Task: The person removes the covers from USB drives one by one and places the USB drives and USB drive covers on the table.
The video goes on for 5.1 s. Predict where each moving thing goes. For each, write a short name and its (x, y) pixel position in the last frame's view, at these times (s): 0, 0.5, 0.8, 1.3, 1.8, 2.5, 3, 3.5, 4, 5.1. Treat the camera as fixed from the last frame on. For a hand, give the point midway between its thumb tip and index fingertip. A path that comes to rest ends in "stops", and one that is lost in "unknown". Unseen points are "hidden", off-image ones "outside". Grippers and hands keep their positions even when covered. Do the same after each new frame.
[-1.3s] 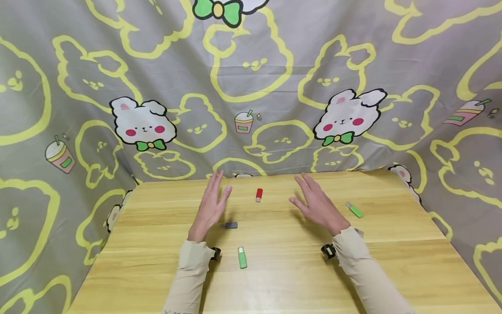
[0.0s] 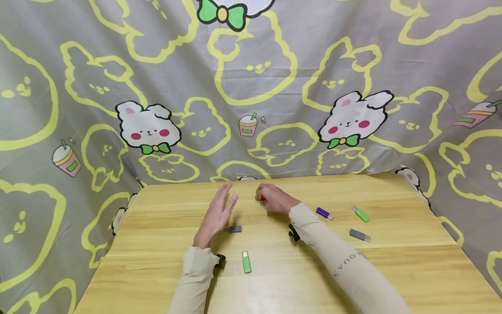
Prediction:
red USB drive: (263, 198) (269, 200) (274, 196) (279, 190) (273, 196) (263, 199) (262, 200) (262, 201) (262, 201) (268, 204)
clear USB cover: (263, 204) (264, 204) (268, 197) (272, 190) (267, 194) (257, 198) hidden hidden hidden (247, 193)
right hand: (260, 202) (266, 204) (270, 198) (276, 192) (270, 197) (263, 201) (263, 202) (262, 203) (262, 203) (267, 203)

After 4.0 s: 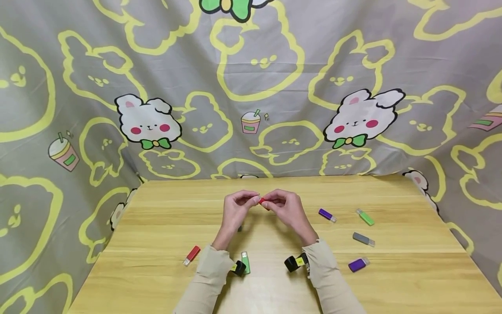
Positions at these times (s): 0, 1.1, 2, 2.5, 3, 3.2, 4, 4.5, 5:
red USB drive: (264, 201) (269, 204) (276, 193) stops
clear USB cover: hidden (248, 192) (249, 198) (249, 198) (251, 201) (251, 201) (257, 199) (265, 193) (266, 194)
left hand: (259, 197) (248, 191) (249, 197) (249, 198) (250, 199) (251, 200) (257, 199) (265, 192) (267, 193)
right hand: (263, 203) (268, 203) (278, 190) (278, 191) (283, 190) (288, 191) (312, 201) (330, 209) (329, 215)

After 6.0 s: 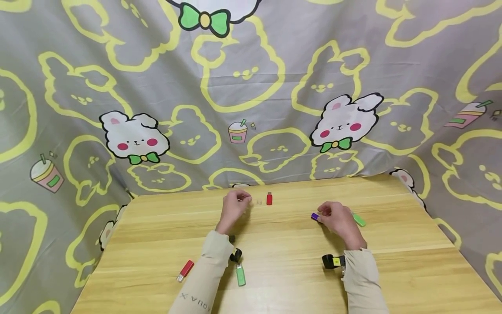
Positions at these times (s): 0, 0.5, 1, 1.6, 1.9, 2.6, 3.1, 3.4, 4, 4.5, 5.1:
purple USB drive: (316, 217) (316, 217) (317, 217) (317, 211) (309, 207) (291, 208) (277, 211) (271, 213) stops
clear USB cover: hidden hidden hidden hidden (310, 217) (286, 215) (271, 212) (265, 213) hidden hidden hidden
left hand: (251, 198) (244, 201) (248, 206) (252, 208) (256, 210) (261, 212) stops
right hand: (320, 217) (317, 219) (318, 219) (315, 214) (309, 206) (291, 206) (281, 211) (275, 213) (269, 216) stops

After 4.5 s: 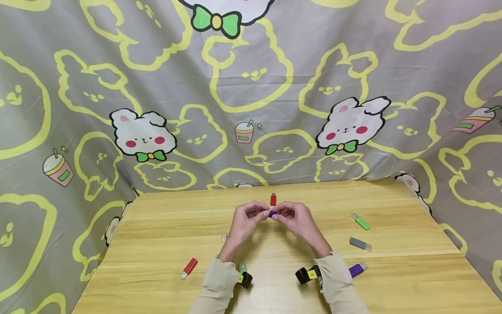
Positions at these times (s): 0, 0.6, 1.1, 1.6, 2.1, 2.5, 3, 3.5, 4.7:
purple USB drive: (272, 214) (272, 214) (272, 214) (279, 213) (287, 210) (293, 201) stops
left hand: (270, 212) (269, 212) (269, 213) (261, 210) (260, 211) (259, 212) (261, 214) (259, 213) (266, 217)
right hand: (272, 216) (272, 217) (271, 217) (281, 216) (290, 211) (296, 200) (297, 195) (297, 196) (307, 211)

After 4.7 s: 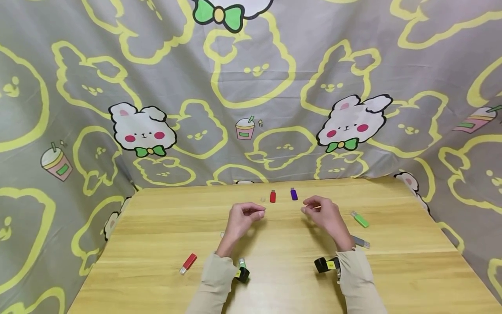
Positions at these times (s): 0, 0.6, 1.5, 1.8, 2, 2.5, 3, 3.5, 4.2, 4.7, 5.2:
green USB drive: (362, 221) (362, 221) (362, 221) (362, 220) (362, 220) (361, 220) (359, 218) (358, 216) (356, 217) (335, 205) (303, 205)
clear USB cover: (264, 212) (277, 206) (287, 197) stops
clear USB cover: (354, 214) (354, 214) (354, 214) (355, 214) (354, 214) (355, 214) (354, 214) (354, 214) (352, 213) (331, 201) (299, 200)
left hand: (265, 214) (278, 206) (288, 196) (289, 196) (290, 197) (289, 192) (271, 190) (250, 195) (253, 200) (261, 202) (266, 203)
right hand: (306, 208) (320, 209) (360, 212) (361, 214) (361, 214) (362, 213) (361, 215) (359, 218) (359, 219) (335, 207) (304, 205)

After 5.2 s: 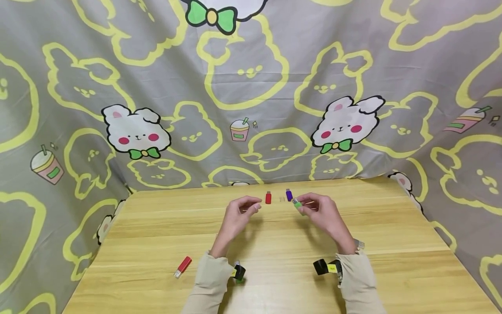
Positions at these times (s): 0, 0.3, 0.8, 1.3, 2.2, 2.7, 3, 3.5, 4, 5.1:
green USB drive: (298, 206) (288, 208) (277, 211) (274, 213) (274, 212) (276, 214) (283, 212) (284, 213) (270, 201) (247, 197)
clear USB cover: (294, 201) (284, 204) (272, 207) hidden hidden hidden (247, 201) (243, 202) (237, 203) (234, 203)
left hand: (261, 205) (266, 207) (271, 208) (271, 211) (270, 209) (271, 208) (248, 199) (242, 202) (237, 203) (233, 202)
right hand: (299, 206) (287, 208) (278, 212) (275, 215) (275, 215) (277, 217) (285, 216) (285, 215) (270, 201) (246, 194)

